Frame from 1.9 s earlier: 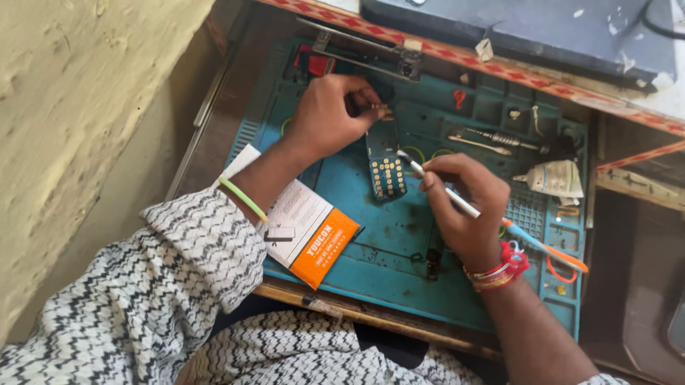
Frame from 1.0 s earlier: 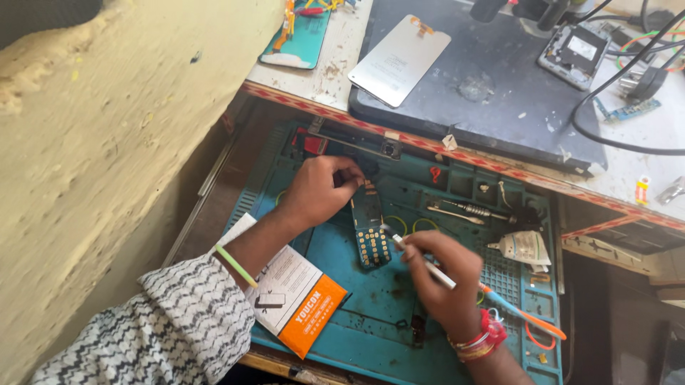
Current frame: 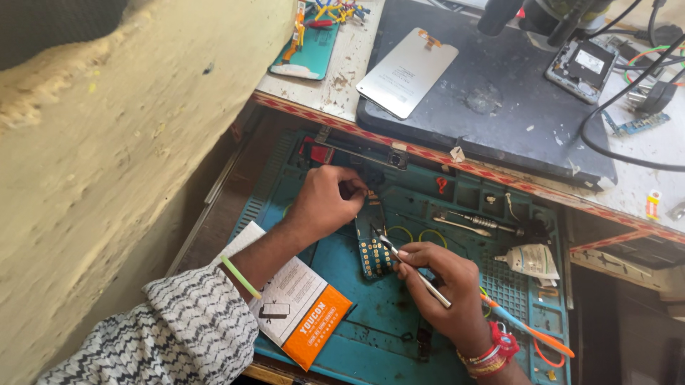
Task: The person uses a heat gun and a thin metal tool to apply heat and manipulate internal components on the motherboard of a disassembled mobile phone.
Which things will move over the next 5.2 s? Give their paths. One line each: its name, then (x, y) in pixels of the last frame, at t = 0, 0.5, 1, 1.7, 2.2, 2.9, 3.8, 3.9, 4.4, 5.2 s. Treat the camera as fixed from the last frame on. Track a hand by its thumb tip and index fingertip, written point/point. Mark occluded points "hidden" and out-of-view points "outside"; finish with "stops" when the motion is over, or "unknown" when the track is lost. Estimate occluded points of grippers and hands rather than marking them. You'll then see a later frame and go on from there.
keypad phone circuit board: (372, 237) (362, 239) (366, 246) (366, 249) (367, 249) (366, 256) (368, 253) (368, 253) (366, 252) (366, 269)
thin metal blade tool: (415, 272) (411, 272) (420, 253) (436, 240) (437, 239) (434, 237) (438, 242) (440, 241) (438, 244) (452, 242)
left hand: (363, 192)/(366, 187) (364, 194)/(365, 187) (369, 199)/(376, 193) (374, 206)/(375, 198) (376, 206)/(377, 198) (378, 212)/(380, 206) (380, 202)/(374, 195) (379, 202)/(374, 195) (375, 199)/(374, 193) (388, 238)/(388, 231)
right hand: (406, 267)/(402, 258) (402, 272)/(397, 260) (417, 258)/(411, 244) (439, 229)/(421, 237) (445, 228)/(422, 234) (441, 223)/(420, 235) (447, 228)/(425, 238) (449, 227)/(428, 237) (443, 229)/(425, 241) (460, 229)/(443, 235)

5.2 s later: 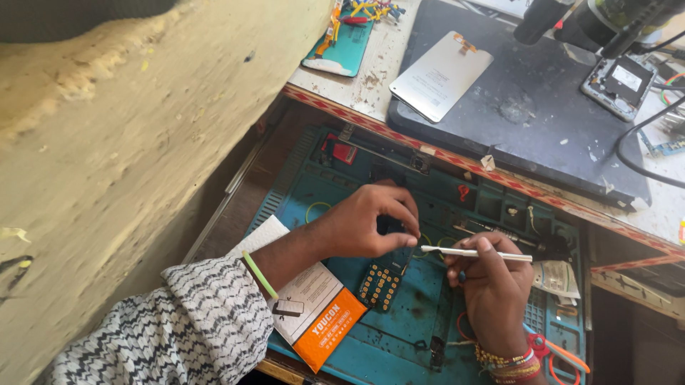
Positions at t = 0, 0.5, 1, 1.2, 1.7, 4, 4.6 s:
thin metal blade tool: (476, 253) (478, 252) (482, 256) (482, 255) (481, 253) hidden outside
left hand: (412, 244)/(413, 237) (404, 247)/(405, 241) (399, 233)/(399, 227) (403, 235)/(397, 225) (401, 210)/(392, 205) unknown
right hand: (485, 240)/(467, 245) (494, 237)/(470, 243) (499, 240)/(473, 249) (503, 240)/(474, 248) (505, 238)/(474, 247) unknown

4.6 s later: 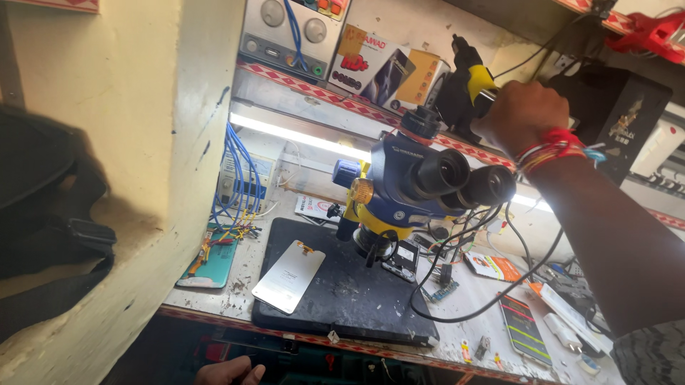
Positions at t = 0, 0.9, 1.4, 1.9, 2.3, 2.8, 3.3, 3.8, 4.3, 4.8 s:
thin metal blade tool: (490, 95) (514, 70) hidden hidden hidden hidden outside outside outside outside
black and yellow heat gun: (483, 86) (501, 71) (562, 22) (461, 359) (426, 350) (386, 295) (278, 320) (245, 334) stops
left hand: (260, 365)/(237, 382) (247, 360)/(232, 377) (252, 353)/(234, 370) (250, 320)/(250, 333) outside/(396, 267) (391, 335)/(332, 235) (289, 313)/(288, 241) (245, 322)/(241, 255) (246, 321)/(240, 258) (248, 317)/(240, 256)
right hand: (478, 127)/(509, 122) (546, 81)/(549, 83) (546, 77)/(583, 55) (437, 261)/(435, 224) (438, 326)/(420, 285) (413, 319)/(410, 294) (423, 335)/(373, 383) outside outside outside

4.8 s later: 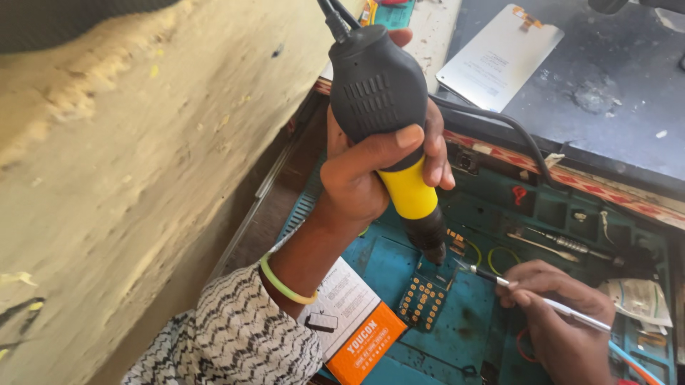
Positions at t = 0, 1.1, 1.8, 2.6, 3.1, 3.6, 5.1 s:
thin metal blade tool: (532, 297) (523, 290) (538, 298) (515, 290) (520, 287) (513, 292) (507, 294)
black and yellow heat gun: (399, 160) (383, 161) stops
left hand: (409, 136)/(401, 34) (385, 140)/(386, 28) (375, 133)/(376, 25) (386, 142)/(383, 35) (387, 143)/(384, 36) (392, 145)/(389, 42) (386, 140)/(381, 37)
right hand: (516, 291)/(511, 291) (528, 279)/(501, 277) (534, 285)/(522, 274) (512, 279)/(501, 273) (524, 276)/(509, 276) (516, 279)/(503, 280) (506, 283)/(494, 281)

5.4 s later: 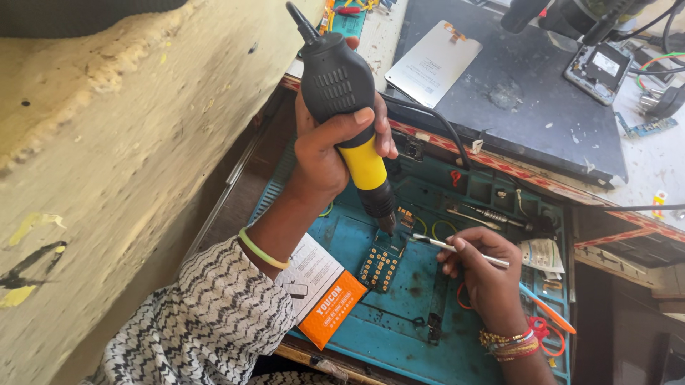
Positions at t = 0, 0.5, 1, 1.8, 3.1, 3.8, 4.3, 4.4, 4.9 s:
left hand: (361, 119)/(354, 35) (360, 117)/(348, 38) (360, 118)/(346, 41) (363, 121)/(351, 46) (362, 117)/(355, 51) (349, 106)/(339, 37) (358, 111)/(358, 67) (358, 111)/(358, 65) (357, 110)/(361, 81)
right hand: (458, 241)/(451, 239) (466, 246)/(466, 249) (470, 245)/(463, 245) (465, 247)/(457, 244) (464, 248)/(456, 244) (459, 250)/(451, 244) stops

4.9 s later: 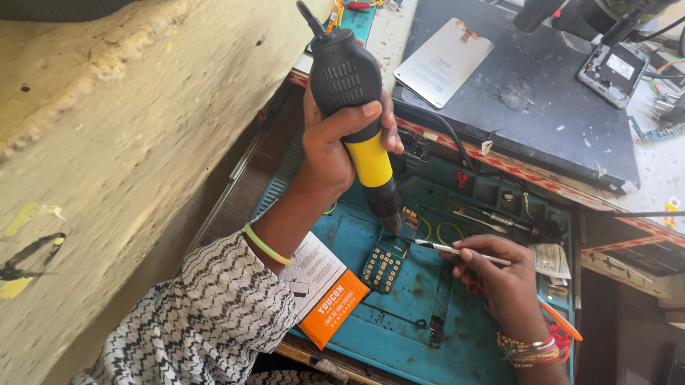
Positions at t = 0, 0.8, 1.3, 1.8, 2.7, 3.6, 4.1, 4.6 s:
left hand: (369, 108)/(374, 78) (368, 111)/(370, 70) (366, 110)/(367, 66) (367, 110)/(368, 52) (366, 108)/(366, 56) (363, 109)/(365, 70) (362, 108)/(367, 80) (364, 108)/(370, 85)

